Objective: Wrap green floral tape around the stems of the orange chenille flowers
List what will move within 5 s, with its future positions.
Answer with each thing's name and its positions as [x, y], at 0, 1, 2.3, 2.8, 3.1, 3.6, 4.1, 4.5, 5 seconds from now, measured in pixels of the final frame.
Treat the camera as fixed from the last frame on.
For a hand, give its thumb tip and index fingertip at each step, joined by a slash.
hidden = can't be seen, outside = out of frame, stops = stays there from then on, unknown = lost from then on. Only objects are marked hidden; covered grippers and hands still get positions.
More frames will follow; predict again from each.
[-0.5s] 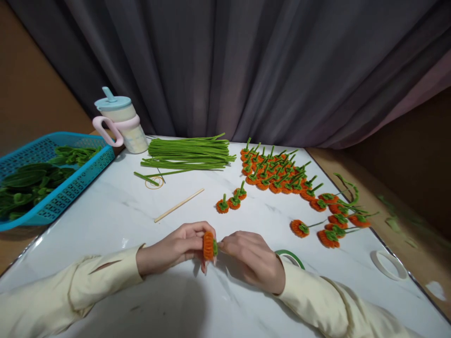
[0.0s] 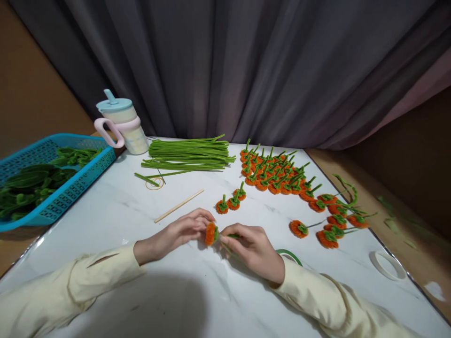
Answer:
orange chenille flower with green stem: [212, 235] [211, 245] [216, 245] [215, 243] [214, 237] [215, 240] [213, 240] [211, 235] [209, 250]
left hand: [206, 227]/[214, 226] [209, 244]/[214, 249] [210, 248]/[220, 243] [214, 251]/[217, 243] [221, 246]/[214, 240] [220, 239]/[214, 240] [222, 235]/[214, 240] [215, 245]/[216, 233] [214, 267]/[213, 261]
right hand: [222, 238]/[220, 245] [220, 242]/[219, 244] [222, 242]/[221, 240] [223, 241]/[222, 242] [224, 243]/[221, 245] [232, 243]/[220, 245] [230, 256]/[219, 244] [217, 246]/[216, 250] [220, 255]/[218, 252]

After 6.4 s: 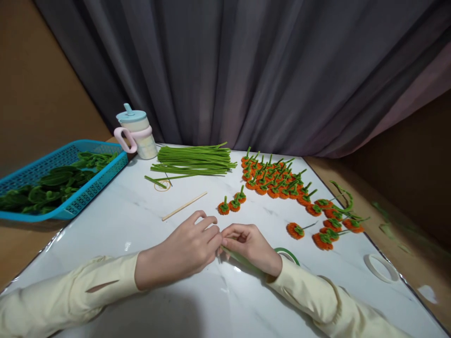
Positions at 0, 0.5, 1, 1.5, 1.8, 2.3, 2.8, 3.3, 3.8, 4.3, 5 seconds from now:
orange chenille flower with green stem: [220, 246] [208, 243] [203, 263] [205, 251] [221, 247] [218, 240] [203, 254] [200, 259] [216, 246] [198, 264] [215, 248]
left hand: [216, 243]/[215, 250] [207, 250]/[210, 252] [208, 255]/[212, 260] [219, 241]/[213, 245] [211, 242]/[211, 250] [213, 235]/[208, 245] [205, 247]/[201, 256] [206, 256]/[202, 261] [210, 240]/[204, 253] [211, 266]/[204, 266] [208, 241]/[201, 258]
right hand: [220, 241]/[220, 244] [217, 249]/[217, 252] [222, 264]/[215, 258] [222, 251]/[214, 253] [218, 247]/[216, 250] [213, 245]/[217, 243] [224, 248]/[215, 247] [221, 258]/[215, 254] [222, 248]/[214, 245] [221, 265]/[213, 258] [222, 248]/[213, 245]

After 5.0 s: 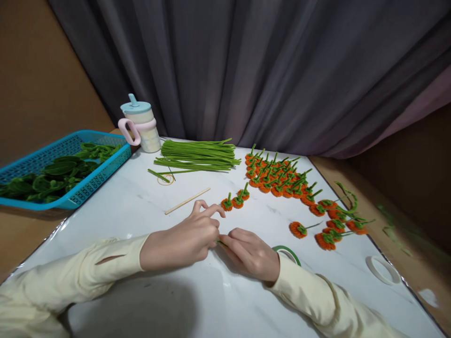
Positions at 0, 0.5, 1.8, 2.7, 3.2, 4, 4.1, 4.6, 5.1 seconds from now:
orange chenille flower with green stem: [219, 243] [202, 250] [207, 249] [201, 258] [198, 264] [221, 238] [221, 238] hidden hidden
left hand: [213, 237]/[205, 253] [212, 246]/[203, 251] [215, 239]/[209, 243] [203, 238]/[208, 251] [208, 254]/[194, 260] [214, 233]/[211, 246] [213, 234]/[211, 246] [207, 240]/[202, 252] [215, 241]/[205, 250]
right hand: [226, 244]/[217, 240] [225, 251]/[216, 247] [225, 240]/[218, 238] [224, 244]/[217, 246] [221, 257]/[213, 253] [220, 241]/[215, 245] [220, 241]/[215, 245] [224, 247]/[215, 248] [225, 247]/[216, 244]

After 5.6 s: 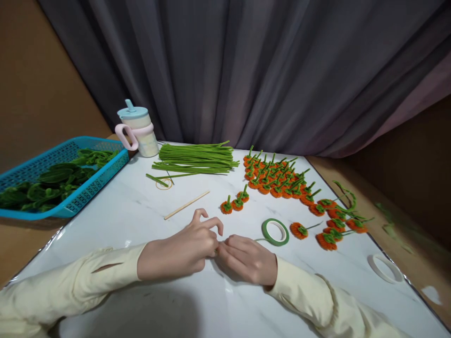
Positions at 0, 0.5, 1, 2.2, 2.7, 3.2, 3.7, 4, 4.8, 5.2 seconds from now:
left hand: [202, 247]/[202, 261] [215, 240]/[209, 249] [211, 239]/[209, 250] [219, 238]/[213, 249] [215, 242]/[208, 253] [215, 237]/[215, 246] [208, 245]/[204, 256] [215, 238]/[212, 248] [221, 242]/[212, 253] [224, 243]/[216, 244]
right hand: [225, 255]/[216, 252] [226, 248]/[218, 249] [220, 251]/[220, 247] [230, 245]/[221, 245] [233, 254]/[221, 246] [233, 243]/[221, 238] [232, 258]/[223, 254] [229, 242]/[220, 239] [235, 241]/[222, 241] [234, 243]/[223, 238]

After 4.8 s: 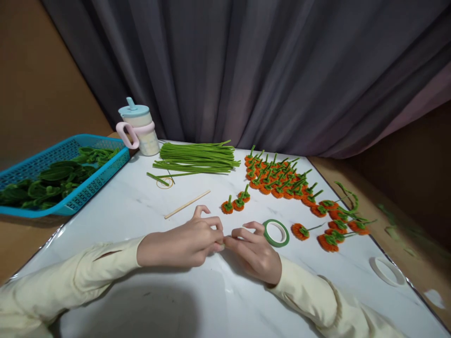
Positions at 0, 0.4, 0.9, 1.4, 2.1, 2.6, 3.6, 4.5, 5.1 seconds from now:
left hand: [221, 242]/[212, 254] [225, 244]/[217, 244] [213, 231]/[219, 243] [217, 239]/[214, 246] [210, 232]/[215, 240] [214, 237]/[216, 245] [213, 234]/[213, 246] [201, 234]/[213, 244] [221, 238]/[213, 248]

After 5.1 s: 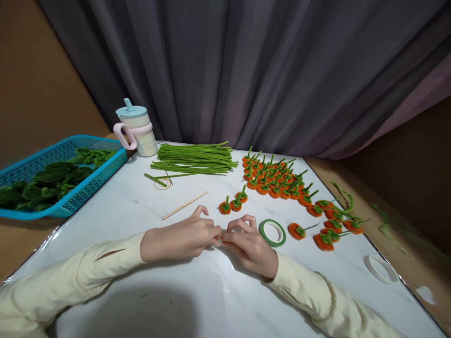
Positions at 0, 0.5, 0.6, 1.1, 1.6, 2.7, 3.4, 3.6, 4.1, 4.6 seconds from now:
orange chenille flower with green stem: hidden hidden [219, 236] hidden hidden [220, 244] [196, 251] [196, 251] hidden hidden
left hand: [219, 238]/[211, 249] [214, 237]/[211, 248] [212, 235]/[212, 245] [203, 234]/[215, 244] [212, 231]/[208, 244] [218, 239]/[208, 253] [213, 246]/[211, 261] [215, 242]/[210, 260] [204, 237]/[211, 248] [207, 238]/[208, 251]
right hand: [226, 239]/[221, 241] [231, 238]/[223, 238] [228, 237]/[223, 235] [230, 226]/[225, 258] [225, 240]/[224, 248] [225, 243]/[221, 250] [228, 248]/[217, 241] [230, 248]/[218, 244] stops

